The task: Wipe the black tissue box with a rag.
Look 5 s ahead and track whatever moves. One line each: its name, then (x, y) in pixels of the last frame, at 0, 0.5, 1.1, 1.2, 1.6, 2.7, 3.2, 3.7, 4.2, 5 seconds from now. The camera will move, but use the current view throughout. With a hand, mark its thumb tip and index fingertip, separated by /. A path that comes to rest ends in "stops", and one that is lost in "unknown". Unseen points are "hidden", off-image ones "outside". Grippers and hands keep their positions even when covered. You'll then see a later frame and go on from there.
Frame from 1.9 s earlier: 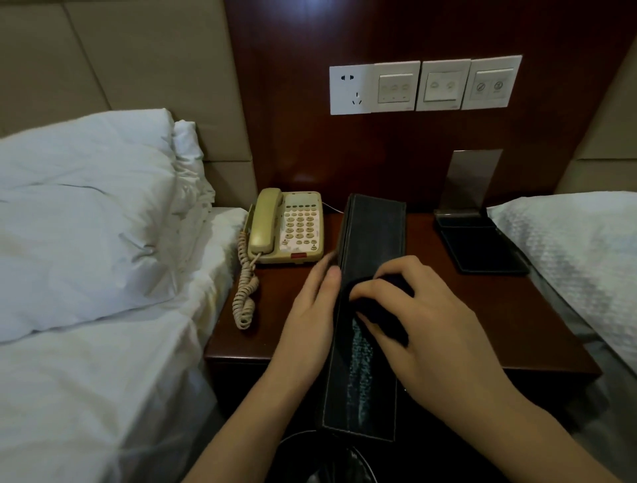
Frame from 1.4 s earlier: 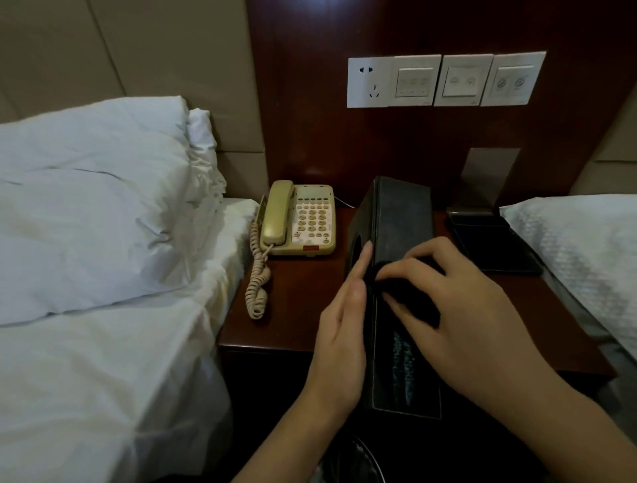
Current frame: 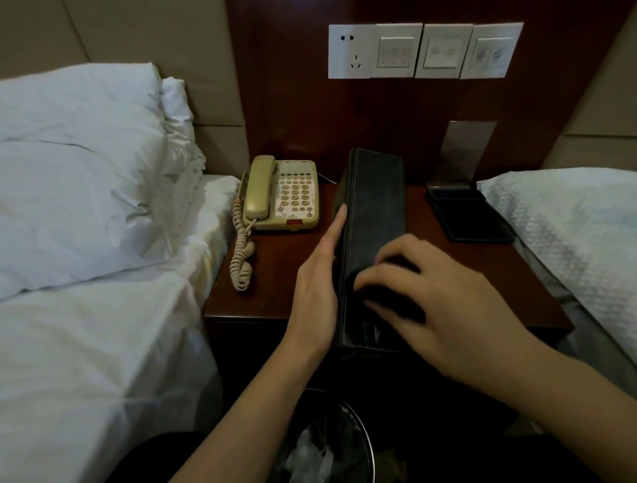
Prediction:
black leather tissue box: (374, 254) (364, 253) (368, 251) (365, 252) (365, 251) (351, 257) (397, 266) (432, 239) (383, 259) (396, 255)
dark rag: (393, 296) (379, 328) (397, 287) (392, 301) (409, 304) (422, 277) (482, 227) outside outside (408, 154)
left hand: (331, 233)/(345, 209) (343, 244)/(335, 207) (364, 248)/(351, 205) (363, 246)/(347, 206) (358, 244)/(341, 207) (332, 226)/(325, 206) (365, 249)/(357, 196) (418, 205)/(379, 134) (346, 210)/(330, 152) (351, 199)/(340, 144)
right hand: (371, 310)/(355, 284) (360, 357)/(339, 330) (370, 306)/(349, 285) (367, 325)/(345, 307) (384, 329)/(366, 309) (393, 278)/(381, 265) (470, 199)/(461, 179) (599, 87)/(576, 46) (556, 126)/(591, 81) (373, 184)/(358, 148)

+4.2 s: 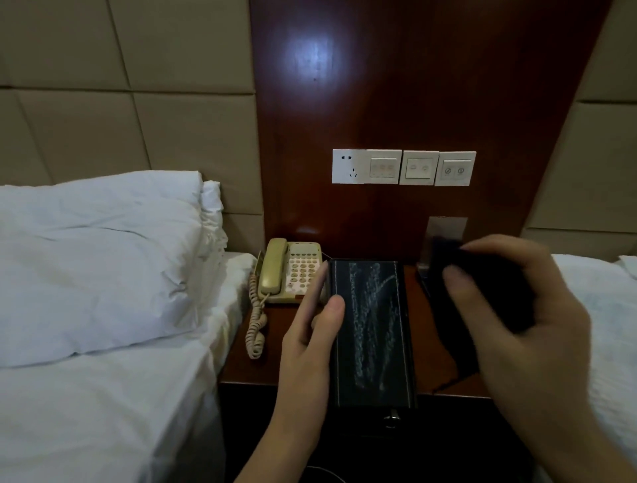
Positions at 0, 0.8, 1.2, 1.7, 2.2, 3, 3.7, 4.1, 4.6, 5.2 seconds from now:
black leather tissue box: (368, 337) (376, 334) (373, 334) (376, 331) (371, 324) (372, 318) (365, 300) (369, 291) (365, 294) (359, 284)
dark rag: (483, 299) (379, 273) (394, 312) (403, 294) (377, 274) (390, 271) (400, 333) (397, 322) (414, 327) (426, 309)
left hand: (343, 303)/(333, 262) (346, 298)/(340, 257) (340, 301)/(336, 260) (346, 298)/(338, 258) (336, 288)/(336, 253) (337, 284)/(339, 255) (355, 296)/(331, 252) (362, 296)/(336, 246) (349, 293)/(329, 247) (349, 283)/(329, 239)
right hand: (444, 274)/(459, 252) (359, 290)/(350, 267) (364, 316)/(359, 295) (362, 286)/(367, 278) (343, 258)/(348, 255) (357, 259)/(360, 256) (365, 316)/(363, 315) (364, 308)/(363, 309) (382, 299)/(384, 305) (417, 276)/(413, 278)

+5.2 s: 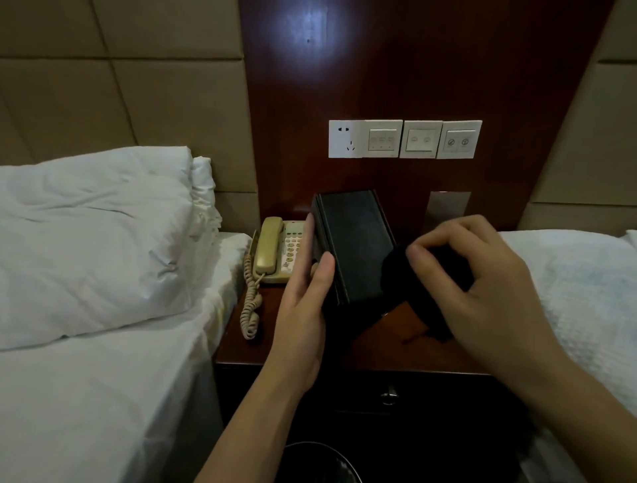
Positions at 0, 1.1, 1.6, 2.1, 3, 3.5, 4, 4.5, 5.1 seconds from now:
black leather tissue box: (354, 259) (362, 328) (348, 338) (382, 349) (376, 361) (374, 355) (372, 344) (378, 341) (373, 352)
dark rag: (426, 284) (462, 280) (462, 285) (461, 338) (443, 349) (410, 278) (406, 291) (399, 284) (382, 312)
left hand: (343, 258)/(322, 212) (336, 271)/(343, 249) (318, 264)/(342, 268) (326, 271)/(364, 289) (312, 296)/(317, 293) (335, 305)/(334, 303) (350, 287)/(350, 290) (358, 290)/(359, 278) (352, 288)/(357, 287)
right hand: (416, 248)/(412, 252) (457, 234)/(450, 239) (457, 240)/(447, 244) (431, 288)/(408, 300) (410, 303)/(389, 313) (407, 273)/(402, 258) (391, 284)/(391, 274) (384, 279)/(384, 270) (366, 313)/(361, 296)

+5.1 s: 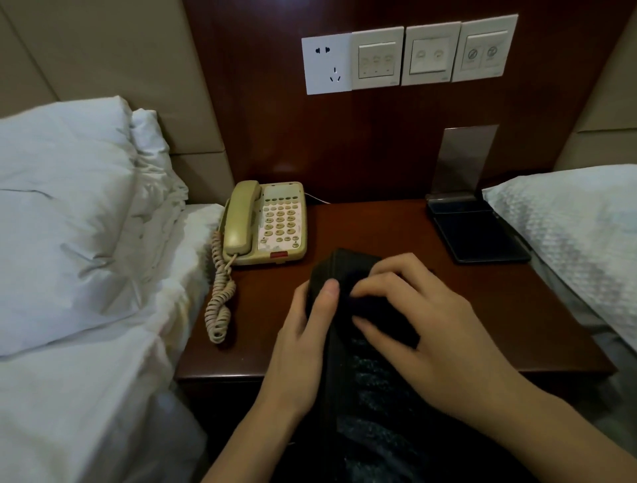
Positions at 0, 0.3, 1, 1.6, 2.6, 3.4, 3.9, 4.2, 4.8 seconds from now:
black leather tissue box: (373, 367) (381, 368) (380, 368) (380, 367) (379, 336) (385, 339) (379, 345) (384, 340) (378, 343)
dark rag: (383, 314) (406, 285) (402, 292) (423, 297) (381, 290) (435, 286) (433, 333) (455, 284) (468, 368)
left hand: (339, 279)/(349, 272) (349, 281)/(352, 266) (343, 282)/(355, 267) (360, 298)/(357, 286) (320, 272)/(343, 264) (328, 255)/(348, 259) (361, 298)/(347, 263) (354, 296)/(353, 264) (351, 302)/(345, 266)
right hand: (359, 317)/(352, 291) (384, 287)/(378, 253) (371, 296)/(366, 272) (393, 300)/(392, 266) (349, 289)/(344, 262) (405, 288)/(401, 264) (403, 338)/(395, 313) (425, 277)/(424, 259) (431, 373)/(431, 355)

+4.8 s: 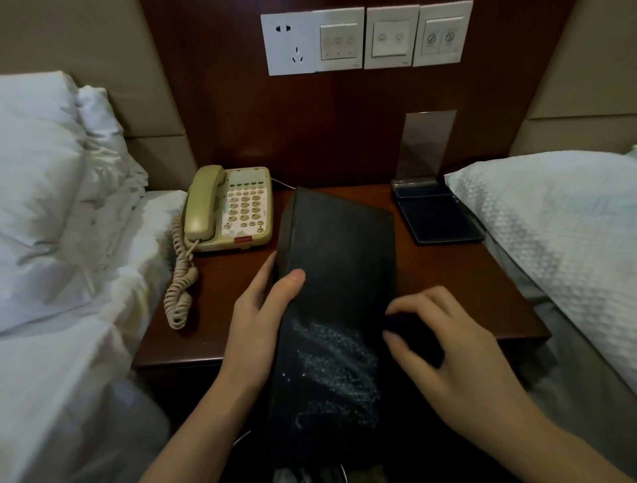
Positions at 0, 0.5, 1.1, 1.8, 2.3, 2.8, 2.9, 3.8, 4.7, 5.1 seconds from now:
black leather tissue box: (333, 319) (338, 294) (349, 289) (355, 287) (349, 285) (345, 290) (343, 289) (340, 289) (335, 289) (328, 293)
dark rag: (414, 337) (399, 287) (404, 272) (369, 270) (336, 325) (335, 320) (342, 304) (335, 338) (351, 362) (351, 371)
left hand: (305, 279)/(303, 246) (322, 260)/(293, 243) (326, 267)/(292, 226) (317, 279)/(303, 224) (305, 259)/(298, 223) (298, 265)/(290, 221) (304, 266)/(293, 222) (305, 258)/(286, 225) (302, 257)/(286, 233) (332, 316)/(286, 258)
right hand: (381, 343)/(381, 326) (370, 288)/(370, 268) (376, 270)/(377, 251) (342, 275)/(344, 244) (296, 340)/(288, 311) (300, 334)/(294, 303) (308, 311)/(305, 283) (310, 345)/(303, 317) (328, 375)/(318, 346) (332, 374)/(329, 345)

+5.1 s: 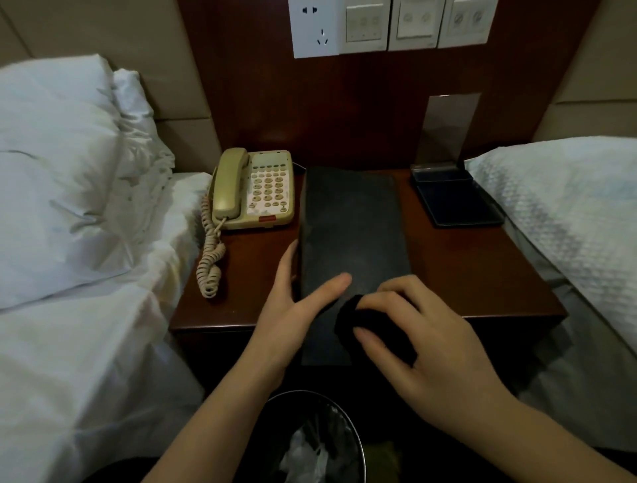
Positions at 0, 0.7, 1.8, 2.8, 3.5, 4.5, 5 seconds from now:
black leather tissue box: (353, 264) (358, 264) (345, 245) (352, 252) (325, 229) (376, 196) (363, 170)
dark rag: (376, 331) (427, 351) (370, 325) (415, 261) (439, 222) (464, 237) (462, 190)
left hand: (359, 283)/(313, 232) (349, 277)/(315, 228) (325, 243)/(304, 219) (372, 248)/(351, 229) (318, 204)/(348, 177) (311, 199)/(298, 194) (314, 157)/(297, 167)
right hand: (360, 333)/(355, 308) (397, 363)/(396, 332) (334, 336)/(333, 299) (376, 252)/(380, 233) (379, 196)/(415, 200) (439, 195)/(438, 216) (434, 169)/(448, 178)

